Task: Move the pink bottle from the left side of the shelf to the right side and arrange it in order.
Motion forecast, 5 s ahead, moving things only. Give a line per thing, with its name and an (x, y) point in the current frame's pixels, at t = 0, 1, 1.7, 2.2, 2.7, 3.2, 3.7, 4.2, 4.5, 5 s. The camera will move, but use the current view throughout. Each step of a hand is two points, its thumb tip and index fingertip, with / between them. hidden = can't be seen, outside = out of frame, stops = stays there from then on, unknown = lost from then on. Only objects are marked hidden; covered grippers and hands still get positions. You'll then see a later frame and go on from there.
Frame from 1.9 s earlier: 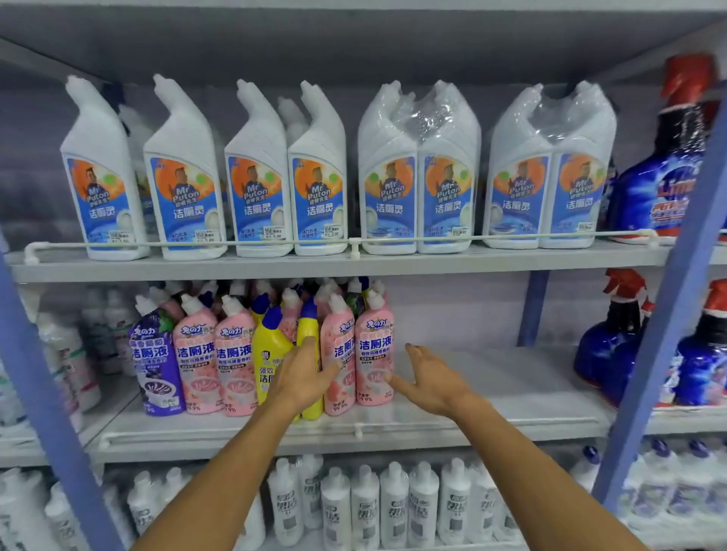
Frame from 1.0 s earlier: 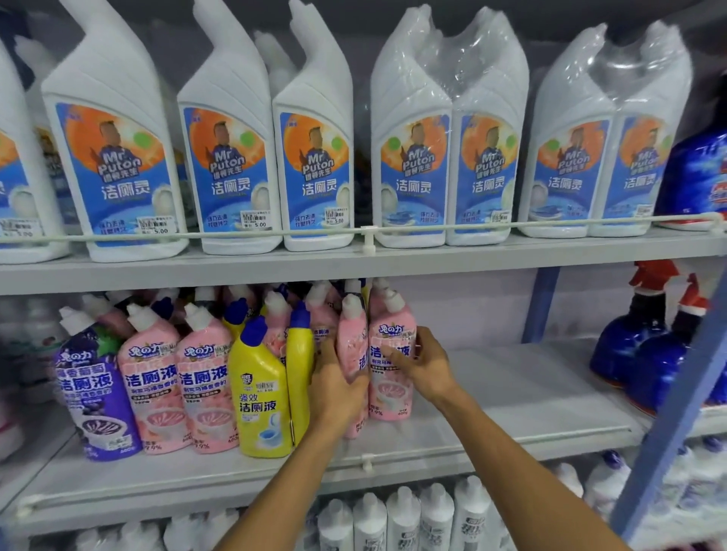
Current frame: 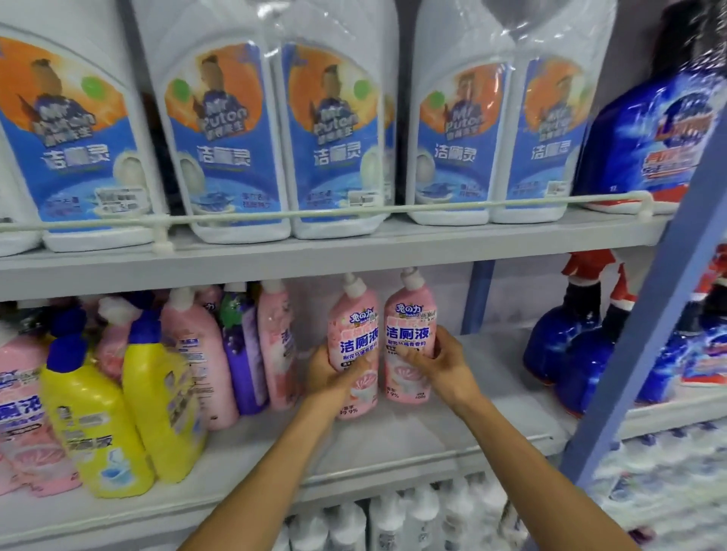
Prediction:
pink toilet cleaner bottle: (354, 347) (403, 313) (408, 305) (410, 303) stops
pink toilet cleaner bottle: (410, 339) (448, 309) (448, 302) stops
pink toilet cleaner bottle: (199, 361) (199, 361) (199, 361) (199, 361) (199, 361) (199, 361) (199, 361) (199, 361) (208, 347) (199, 337)
left hand: (369, 361)/(360, 348) (404, 339)/(390, 328) (421, 327)/(401, 317) (423, 325)/(400, 315) (422, 329)/(401, 316) (408, 325)/(396, 320) (323, 391)/(307, 369) (210, 391)/(178, 362) (241, 323)/(191, 298) (221, 346)/(175, 310)
right hand: (397, 351)/(409, 336) (447, 329)/(451, 309) (445, 322)/(452, 307) (449, 322)/(454, 305) (450, 320)/(452, 306) (471, 309)/(460, 311) (459, 333)/(443, 336) (340, 336)/(333, 336) (290, 285)/(288, 287) (266, 320)/(274, 294)

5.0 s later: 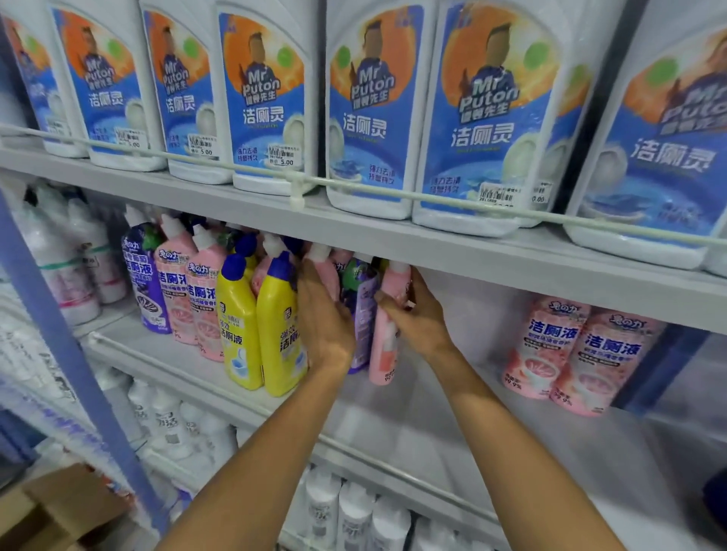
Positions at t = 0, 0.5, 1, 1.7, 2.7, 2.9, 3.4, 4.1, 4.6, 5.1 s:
pink toilet cleaner bottle: (325, 290) (321, 289) (332, 313) (340, 345) (528, 378) (529, 372) (534, 352) (546, 348) (548, 346) (553, 351)
pink toilet cleaner bottle: (389, 324) (401, 332) (402, 333) (409, 346) (627, 414) (630, 403) (612, 373) (608, 365) stops
left hand: (334, 304)/(310, 260) (337, 295)/(315, 274) (343, 316)/(326, 296) (358, 360)/(345, 332) (539, 417)/(514, 389) (532, 408)/(514, 381) (544, 380)/(526, 343) (566, 376)/(534, 344) (558, 380)/(526, 357) (551, 352)/(530, 358)
right hand: (377, 296)/(392, 274) (396, 309)/(407, 282) (380, 312)/(411, 284) (379, 325)/(426, 304) (589, 417)/(641, 416) (589, 403)/(636, 403) (587, 370)/(620, 365) (585, 354)/(623, 344) (590, 362)/(617, 359) (646, 366)/(628, 366)

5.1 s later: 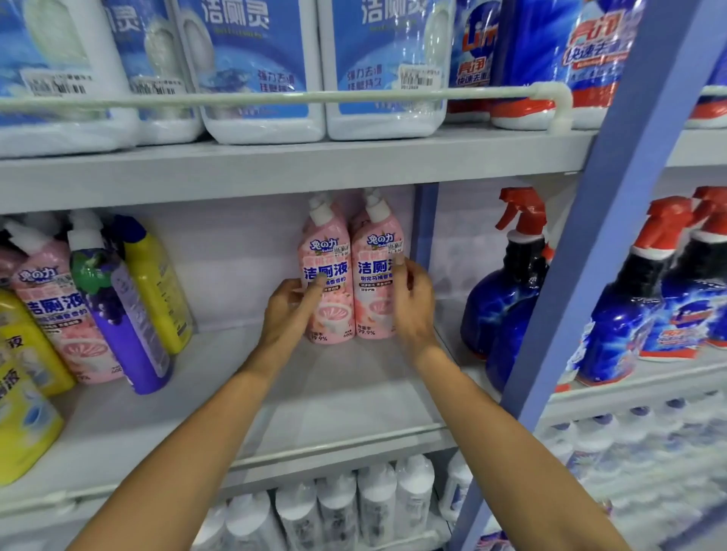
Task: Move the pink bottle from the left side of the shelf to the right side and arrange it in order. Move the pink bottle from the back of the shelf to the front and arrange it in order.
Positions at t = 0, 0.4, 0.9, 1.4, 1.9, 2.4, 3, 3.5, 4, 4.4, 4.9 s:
left hand: (325, 276)/(319, 290) (319, 216)/(323, 215) (312, 231)/(313, 225) (300, 238)/(318, 225) (289, 238)/(294, 246) (326, 293)/(310, 276) (330, 289)/(314, 287) (276, 323)/(247, 309) outside outside outside
right hand: (393, 258)/(388, 264) (378, 196)/(377, 200) (379, 206)/(376, 202) (384, 211)/(377, 205) (410, 214)/(407, 218) (368, 257)/(390, 251) (374, 268)/(384, 269) (398, 296)/(405, 291) (198, 359)/(232, 345) (65, 341)/(33, 352) outside

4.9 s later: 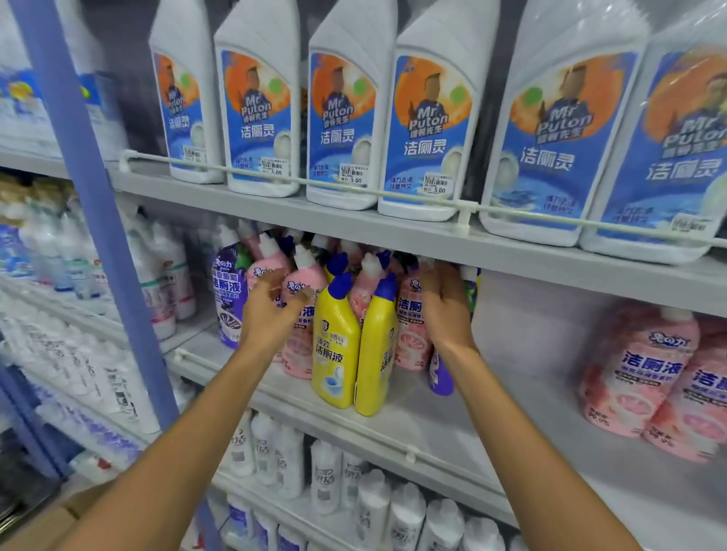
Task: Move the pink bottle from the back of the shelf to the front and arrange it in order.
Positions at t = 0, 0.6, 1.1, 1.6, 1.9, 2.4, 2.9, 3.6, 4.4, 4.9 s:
pink toilet cleaner bottle: (301, 316) (299, 320) (297, 321) (287, 319) (276, 319) (345, 333) (545, 386) (655, 421) (638, 384) (652, 386)
pink toilet cleaner bottle: (413, 316) (414, 315) (418, 318) (423, 338) (423, 346) (472, 353) (665, 411) outside (720, 406) (723, 405)
left hand: (308, 289)/(283, 272) (307, 310)/(293, 297) (305, 314)/(297, 303) (298, 326)/(291, 309) (286, 330)/(278, 308) (347, 356)/(348, 321) (563, 409)/(553, 379) (679, 489)/(646, 436) (652, 437)/(626, 408) (683, 435)/(635, 407)
right hand: (425, 265)/(430, 252) (408, 283)/(427, 268) (407, 296)/(433, 290) (400, 334)/(424, 337) (400, 347)/(422, 345) (450, 360)/(464, 352) (654, 421)/(655, 404) outside (719, 447)/outside (711, 441)/outside

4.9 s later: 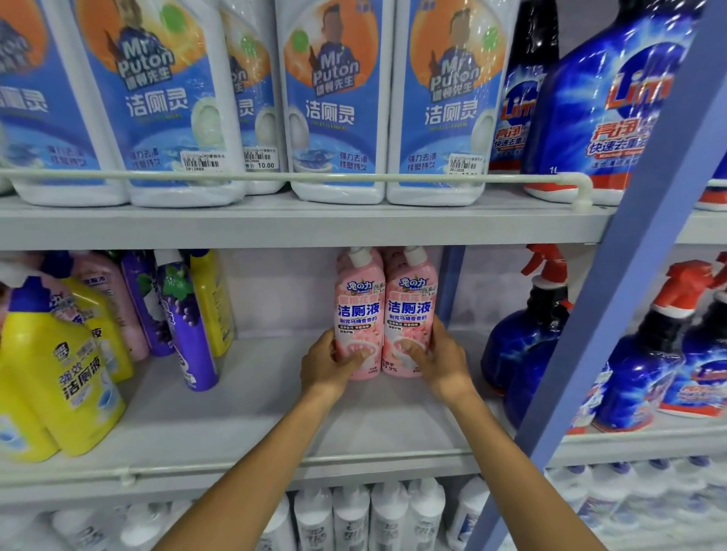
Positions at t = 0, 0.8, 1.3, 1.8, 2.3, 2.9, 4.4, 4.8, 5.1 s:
pink toilet cleaner bottle: outside outside outside outside outside outside outside outside (14, 378)
pink toilet cleaner bottle: (4, 310) (4, 310) (4, 310) (4, 310) (4, 310) (7, 309) (69, 339) (67, 383) (127, 396)
left hand: (375, 350)/(356, 338) (344, 368)/(314, 340) (64, 479)/(53, 430) outside outside outside outside outside outside
right hand: (401, 345)/(414, 318) (438, 340)/(416, 350) (307, 408)/(302, 396) (115, 376)/(108, 374) (66, 250)/(63, 246) (61, 295)/(44, 279) (62, 294)/(109, 292) (97, 337)/(125, 333) (153, 350)/(185, 345)

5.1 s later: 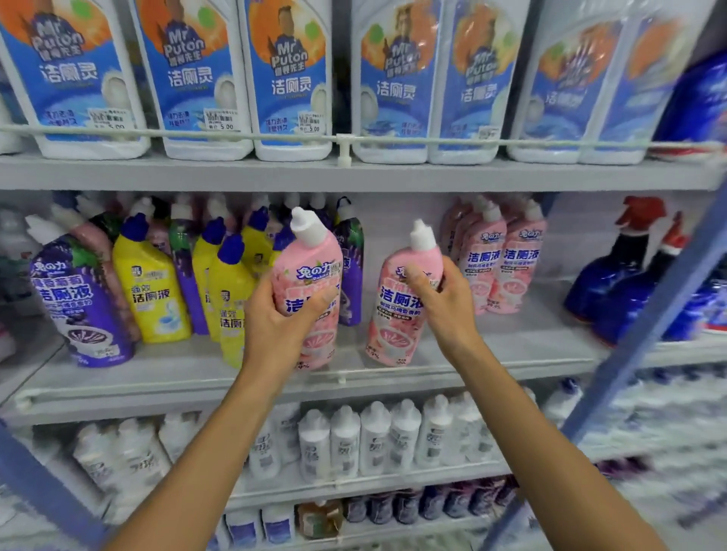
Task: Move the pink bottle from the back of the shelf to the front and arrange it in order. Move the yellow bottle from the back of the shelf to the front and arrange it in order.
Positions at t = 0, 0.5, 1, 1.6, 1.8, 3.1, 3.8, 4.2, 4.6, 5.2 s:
pink toilet cleaner bottle: (308, 291) (475, 282) (494, 278) (486, 269) (480, 271) (485, 276) stops
pink toilet cleaner bottle: (404, 298) (550, 283) (558, 277) (538, 267) (534, 267) (527, 278) (527, 278) (527, 278) hidden hidden
yellow bottle with blue cap: (233, 301) (233, 301) (233, 301) (233, 301) (233, 301) (233, 301) (233, 301) (250, 305) (230, 311) (218, 306)
yellow bottle with blue cap: (287, 300) (287, 300) (287, 300) (287, 300) (287, 300) (287, 300) (287, 300) (286, 297) (267, 299) (256, 296)
left hand: (329, 291)/(307, 267) (497, 277)/(477, 266) (510, 287)/(490, 283) (502, 282)/(476, 272) (499, 296)/(472, 281) (431, 299)/(419, 291) (251, 308)/(217, 293) (262, 292)/(228, 275) (236, 309)/(215, 290) (217, 296)/(205, 274)
right hand: (408, 269)/(414, 270) (547, 260)/(544, 253) (546, 291)/(561, 277) (535, 278)/(542, 264) (522, 288)/(535, 266) (565, 287)/(540, 285) (348, 271)/(334, 278) (265, 295)/(272, 273) (246, 297)/(252, 281) (231, 293)/(245, 283)

